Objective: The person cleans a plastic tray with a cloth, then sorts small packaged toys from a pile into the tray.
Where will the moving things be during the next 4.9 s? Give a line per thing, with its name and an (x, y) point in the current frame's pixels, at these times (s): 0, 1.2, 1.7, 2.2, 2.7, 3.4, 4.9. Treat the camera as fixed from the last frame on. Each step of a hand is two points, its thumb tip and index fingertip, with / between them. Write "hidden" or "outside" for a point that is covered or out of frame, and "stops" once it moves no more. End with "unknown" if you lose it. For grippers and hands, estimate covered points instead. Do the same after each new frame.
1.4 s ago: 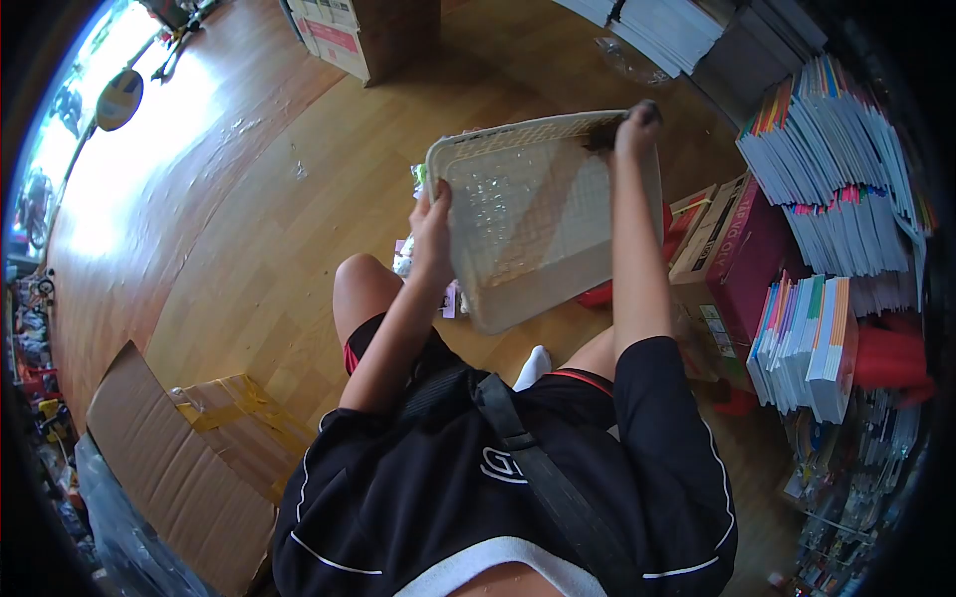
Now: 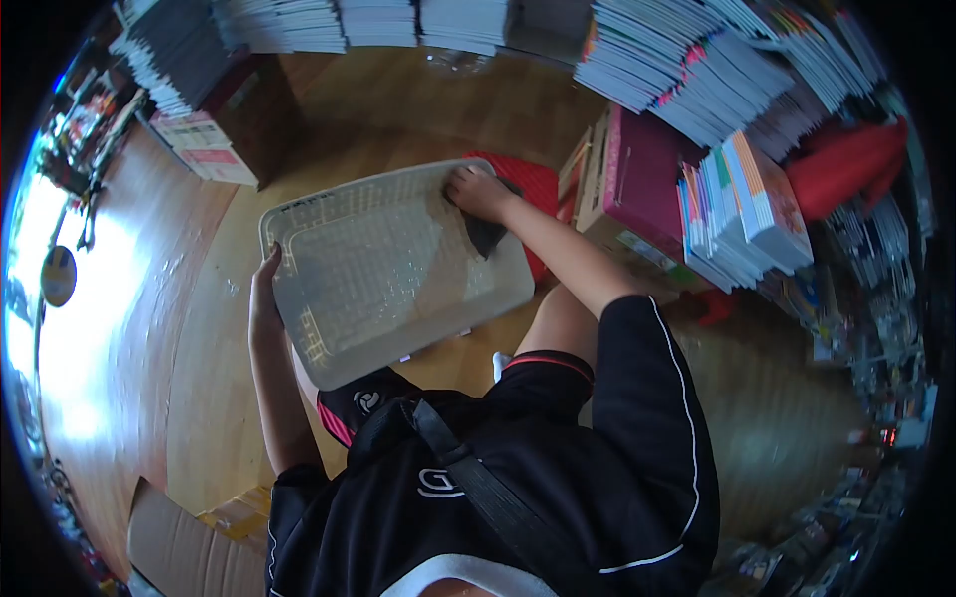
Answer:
white plastic tray: (394, 269) (493, 198) (499, 203) stops
gray cloth: (485, 221) (572, 263) (608, 221) (633, 195) (628, 204) (619, 175) (621, 181)
pink packaged toy with blue header card: hidden hidden hidden hidden hidden (420, 164) (570, 230)
left hand: (275, 246)/(296, 243) (454, 248)/(452, 246) (455, 260)/(456, 258) (392, 276)/(401, 287) (403, 269)/(388, 274) (426, 180)/(415, 183) (377, 348)/(372, 361)
right hand: (461, 201)/(459, 194) (592, 252)/(586, 249) (625, 210)/(624, 204) (635, 175)/(642, 167) (633, 176)/(639, 165) (627, 138)/(632, 127) (579, 242)/(573, 242)

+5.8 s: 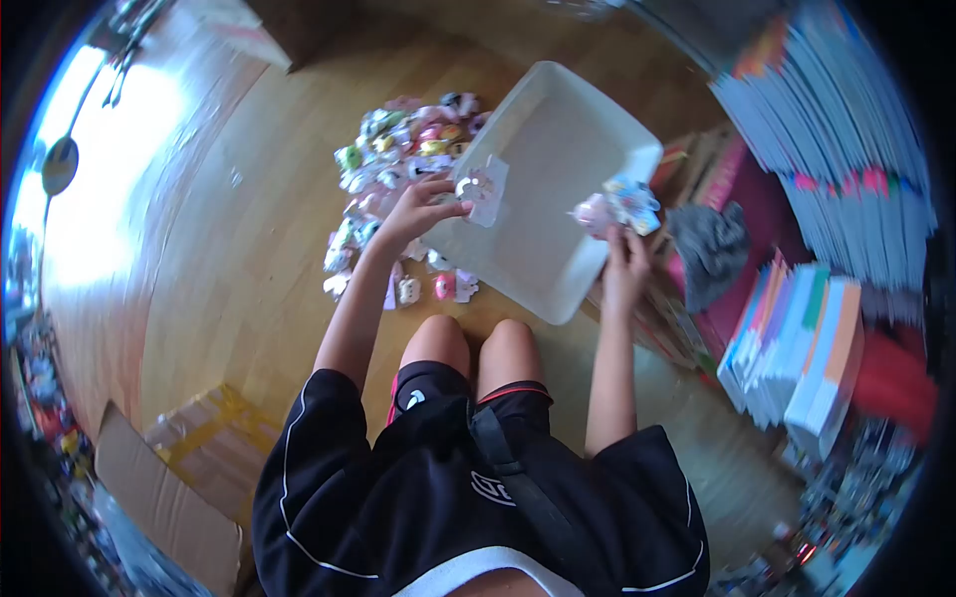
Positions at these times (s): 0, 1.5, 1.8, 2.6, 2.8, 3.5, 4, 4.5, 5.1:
white plastic tray: (547, 191) (816, 433) (847, 453) (814, 427) (816, 443) (823, 487) (818, 451) (788, 413) (792, 446)
pale pink packaged toy with white card: (481, 190) outside hidden (817, 517) (819, 527) (811, 572) (825, 537) (888, 479) (914, 396)
left hand: (458, 208)/(453, 195) outside unknown
right hand: (614, 228)/(618, 223) (765, 555)/(760, 544) (842, 568)/(840, 554) (853, 547)/(851, 543) (860, 538)/(859, 530) (913, 407)/(907, 403) (897, 445)/(899, 435) (845, 487)/(841, 474) (838, 523)/(837, 507)

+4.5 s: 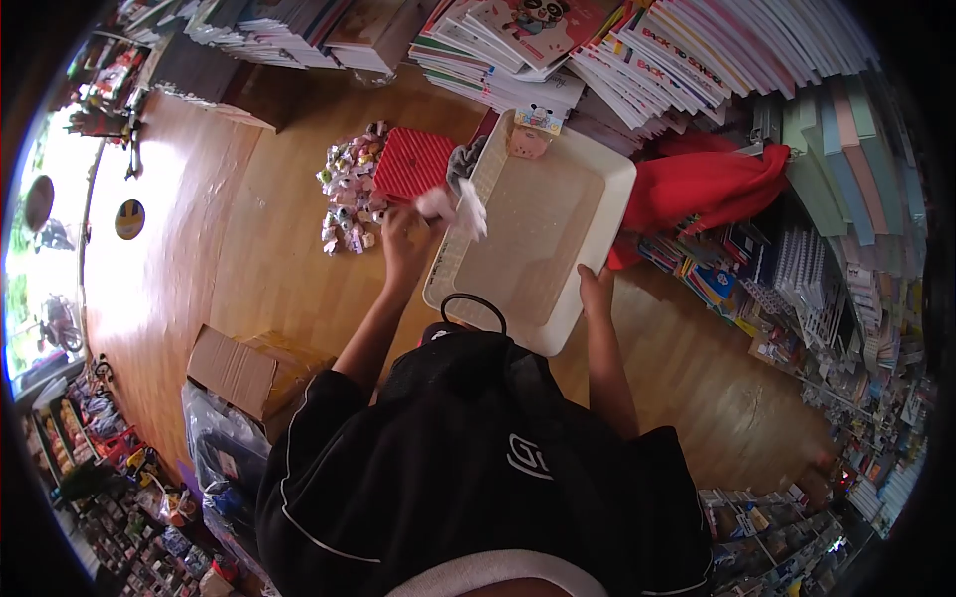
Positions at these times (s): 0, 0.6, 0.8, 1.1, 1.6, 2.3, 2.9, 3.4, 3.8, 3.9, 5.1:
white plastic tray: (532, 231) (524, 246) (522, 257) (512, 269) (475, 278) (336, 289) (276, 277) (297, 242) (312, 224) (321, 219) (410, 166)
pale pink packaged toy with white card: (454, 207) (502, 165) (508, 184) (496, 226) (413, 265) (320, 313) (212, 269) (246, 232) (271, 194) (284, 181) (339, 182)
left hand: (448, 230)/(433, 217) (510, 182)/(473, 175) (510, 205)/(469, 186) (494, 249)/(472, 231) (449, 288)/(429, 286) (308, 314)/(295, 317) (205, 285)/(205, 278) (242, 238)/(241, 236) (267, 201)/(267, 199) (279, 189)/(277, 187) (344, 185)/(345, 182)
right hand: (580, 264)/(585, 259) (570, 287)/(572, 278) (578, 296)/(581, 287) (573, 307)/(574, 292) (542, 316)/(539, 297) (370, 309)/(371, 298) (281, 273)/(282, 263) (299, 229)/(301, 227) (320, 220)/(324, 215) (330, 219)/(336, 216) (416, 139)/(425, 133)

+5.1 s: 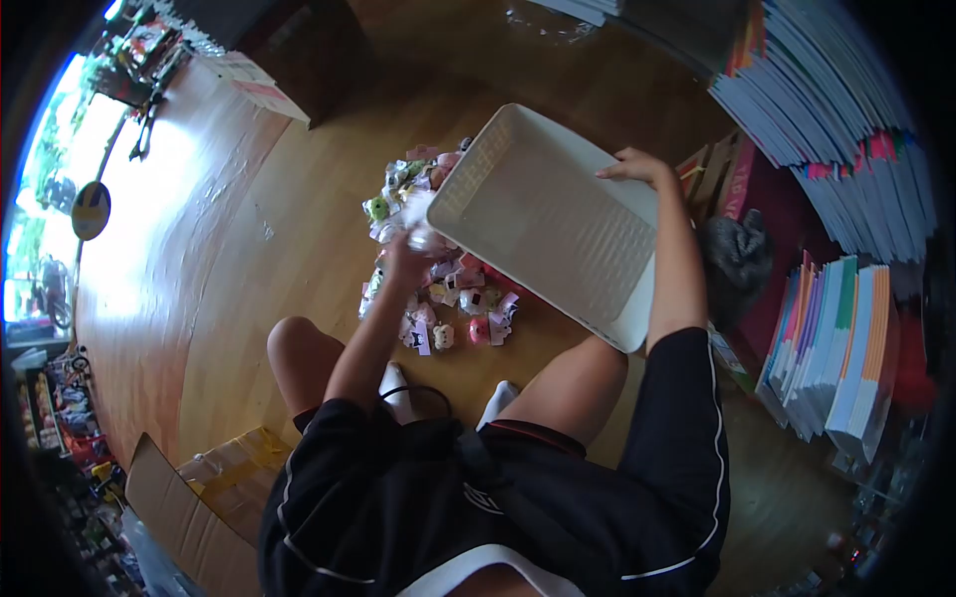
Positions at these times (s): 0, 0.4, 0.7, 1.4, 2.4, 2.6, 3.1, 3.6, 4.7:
white plastic tray: (556, 224) (537, 239) (482, 249) (501, 261) stops
pink packaged toy with blue header card: hidden hidden hidden (378, 167) (441, 174) (446, 182) stops
pale pink packaged toy with white card: (417, 224) (414, 219) (411, 215) (403, 202) (432, 159) (430, 168) (430, 168) hidden hidden
pale pink toy in clear packet: hidden hidden hidden hidden hidden hidden (369, 274) (364, 213) (410, 176)
blue packaged toy: hidden hidden hidden hidden hidden hidden hidden (307, 256) (405, 355)
left hand: (431, 234)/(431, 227) (459, 227)/(471, 221) (408, 246)/(417, 242) (383, 170)/(373, 146) (389, 223)/(375, 198) (353, 215)/(353, 211) (387, 289)/(373, 279) (343, 248)/(360, 233) (390, 311)/(390, 309)
right hand: (599, 176)/(606, 170) (575, 188)/(583, 184) (516, 198)/(525, 192) (405, 195)/(423, 165) (441, 175)/(456, 143) (437, 168)/(459, 131) (446, 242)/(453, 232) (354, 228)/(358, 216) (465, 290)/(467, 282)

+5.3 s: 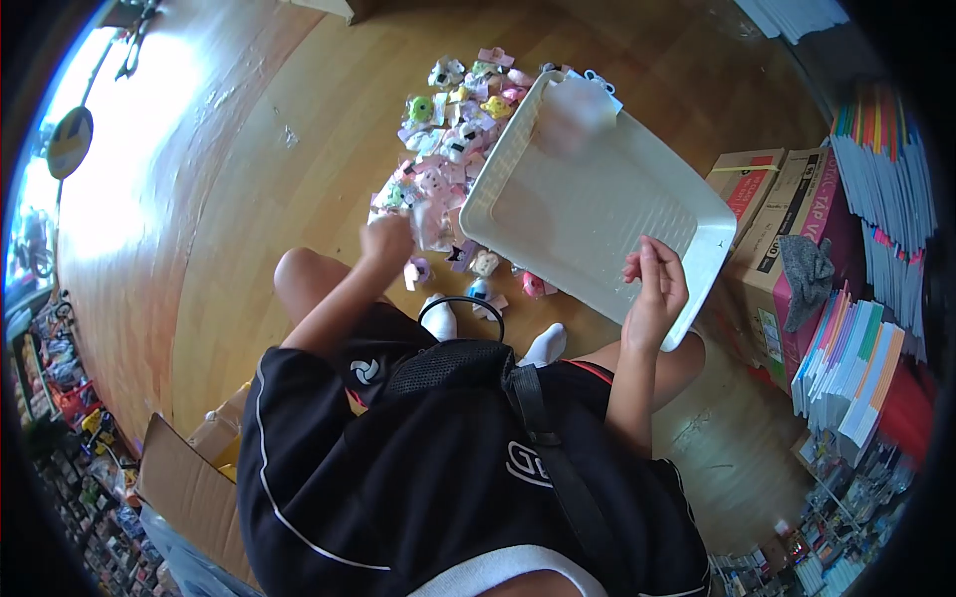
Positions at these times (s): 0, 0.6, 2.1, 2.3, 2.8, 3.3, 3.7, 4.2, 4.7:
light pink packaged toy: (427, 224) (565, 132) hidden hidden (571, 100) stops
peach packaged toy with blue header card: hidden hidden hidden (411, 181) (530, 159) (553, 139) (537, 150) (525, 160) (518, 150)
left hand: (410, 231)/(402, 225) (560, 155)/(532, 143) (441, 195)/(420, 174) (430, 200)/(417, 184) (493, 182)/(537, 153) (392, 135)/(392, 131) (413, 171)/(412, 169) (401, 192)/(397, 192) (414, 191)/(398, 176)
right hand: (647, 248)/(640, 239) (578, 157)/(581, 154) (658, 240)/(654, 239) (646, 230)/(644, 229) (566, 185)/(553, 163) (557, 167)/(566, 156) (552, 176)/(562, 169) (561, 196)/(580, 182) (591, 292)/(581, 279)

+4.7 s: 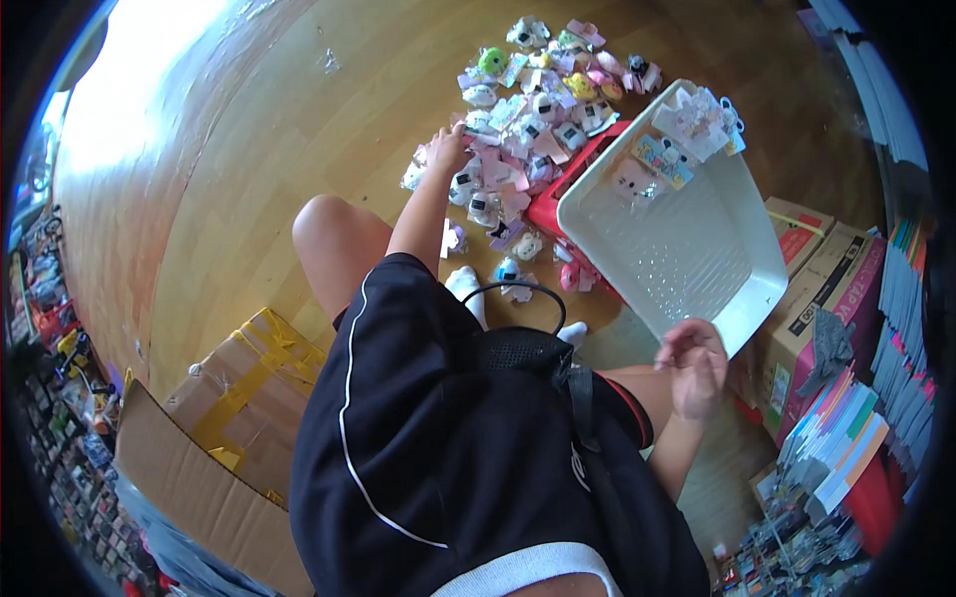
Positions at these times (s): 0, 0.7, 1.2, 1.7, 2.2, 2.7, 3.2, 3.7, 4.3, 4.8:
round pink packaged toy: hidden hidden (509, 84) (482, 56) (694, 202) (640, 184) (634, 201) (634, 201) (634, 201) hidden
pink packaged toy with white-backed card: hidden hidden hidden hidden hidden hidden (473, 175) (473, 196) (550, 243) (676, 177)
hot pink packaged toy: (575, 276) (555, 275) (535, 276) stops
left hand: (468, 152)/(454, 131) (481, 174)/(474, 157) (515, 98)/(517, 94) (482, 84)/(474, 77) (626, 200)/(616, 168) (470, 106)/(463, 105) (481, 167)/(478, 162) (475, 194)/(471, 185) (540, 227)/(550, 201) (653, 226)/(660, 231)
right hand: (685, 341)/(678, 325) (530, 285)/(563, 254) (581, 270)/(575, 267) (583, 345)/(586, 351) (693, 232)/(688, 221) (647, 206)/(653, 199) (684, 243)/(696, 231) (709, 274)/(711, 262) (667, 219)/(681, 211) (695, 207)/(700, 206)

